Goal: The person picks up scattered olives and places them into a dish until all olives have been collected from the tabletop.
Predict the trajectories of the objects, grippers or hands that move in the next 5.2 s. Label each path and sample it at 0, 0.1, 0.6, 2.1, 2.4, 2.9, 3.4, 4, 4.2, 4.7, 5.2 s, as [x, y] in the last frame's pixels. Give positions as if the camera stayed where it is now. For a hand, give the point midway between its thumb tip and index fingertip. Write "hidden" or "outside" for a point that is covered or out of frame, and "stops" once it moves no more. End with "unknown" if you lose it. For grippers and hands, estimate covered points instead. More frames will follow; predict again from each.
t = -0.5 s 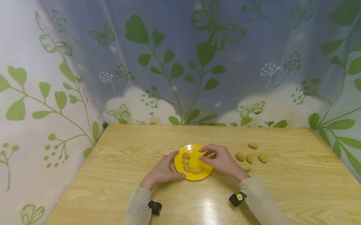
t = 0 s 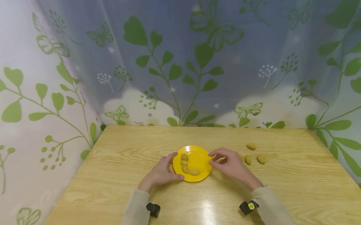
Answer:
pale yellow-green olive: [244, 170] [244, 170] [244, 170] [244, 170] [244, 170] [244, 170] [244, 170] [245, 169] [245, 168] [240, 165] [232, 160]
right hand: [208, 157] [210, 158] [221, 158] [244, 164] [244, 165] [241, 166] [242, 167] [243, 167] [243, 166] [238, 163] [230, 159]

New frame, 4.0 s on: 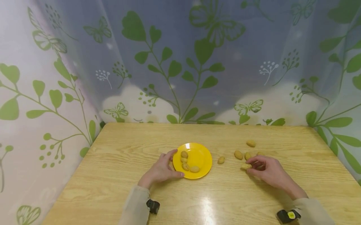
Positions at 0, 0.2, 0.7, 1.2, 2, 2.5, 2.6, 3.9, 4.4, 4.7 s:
pale yellow-green olive: [245, 166] [245, 166] [240, 162] [231, 157] [221, 154] [214, 154] [213, 153] [198, 150] [193, 149] [191, 150]
right hand: [243, 164] [243, 164] [238, 160] [230, 156] [219, 153] [213, 153] [212, 153] [198, 149] [193, 149] [191, 149]

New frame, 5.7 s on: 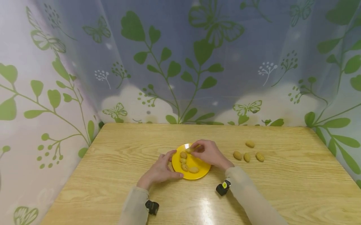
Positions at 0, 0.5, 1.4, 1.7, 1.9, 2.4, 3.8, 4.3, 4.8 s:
right hand: [191, 150] [195, 149] [208, 147] [213, 148] [216, 150] [219, 154] [218, 160] stops

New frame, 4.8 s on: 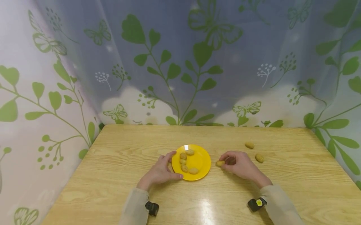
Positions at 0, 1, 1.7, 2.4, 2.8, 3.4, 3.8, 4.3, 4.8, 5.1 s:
yellow-brown olive: [220, 163] [213, 162] [203, 163] [194, 164] stops
right hand: [219, 161] [212, 160] [203, 161] [194, 162] [191, 162] unknown

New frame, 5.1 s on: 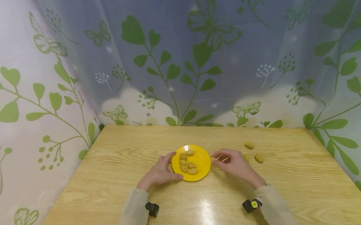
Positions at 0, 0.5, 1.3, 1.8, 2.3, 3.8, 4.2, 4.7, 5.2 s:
right hand: [212, 157] [224, 157] [242, 156] [251, 155] [256, 154] [253, 156] [253, 156] [251, 156] [248, 157]

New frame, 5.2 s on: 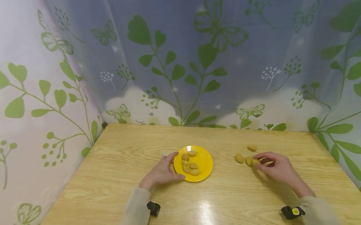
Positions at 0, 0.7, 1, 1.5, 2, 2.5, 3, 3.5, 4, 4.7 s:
plump yellow-green olive: [256, 162] [247, 162] [241, 161] [233, 161] [225, 161] [218, 161] [211, 160] [205, 158] [200, 158] [194, 158]
right hand: [250, 159] [241, 159] [237, 159] [229, 159] [221, 159] [215, 159] [208, 158] [203, 157] [197, 157] [192, 156]

